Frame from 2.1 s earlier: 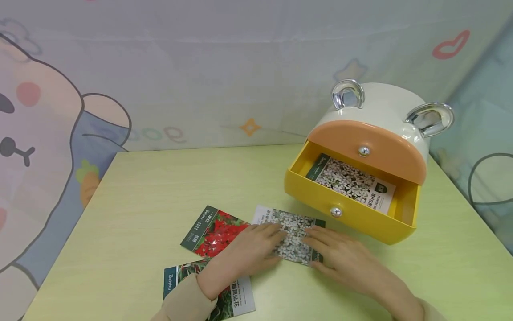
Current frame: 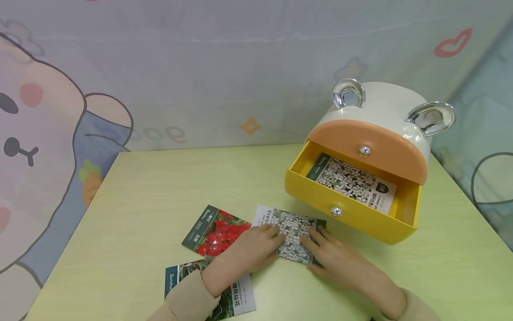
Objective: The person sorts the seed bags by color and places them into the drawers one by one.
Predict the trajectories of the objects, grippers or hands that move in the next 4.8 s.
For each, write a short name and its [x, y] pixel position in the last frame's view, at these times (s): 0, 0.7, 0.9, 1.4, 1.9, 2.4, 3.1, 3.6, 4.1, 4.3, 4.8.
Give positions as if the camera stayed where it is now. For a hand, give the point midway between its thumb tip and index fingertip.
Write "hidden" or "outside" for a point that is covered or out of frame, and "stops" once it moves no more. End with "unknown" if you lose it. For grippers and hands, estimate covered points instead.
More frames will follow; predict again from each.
white flower seed bag: [291, 235] [292, 233] [292, 232] [294, 229] [295, 231] [296, 231] [298, 235] [300, 236] stops
left hand: [278, 240] [281, 238] [282, 237] [283, 236] [281, 234] [277, 229] [277, 230] [278, 231] [278, 232] stops
right hand: [299, 246] [301, 244] [303, 244] [311, 241] [312, 242] [310, 238] [316, 239] [319, 240] [320, 240] stops

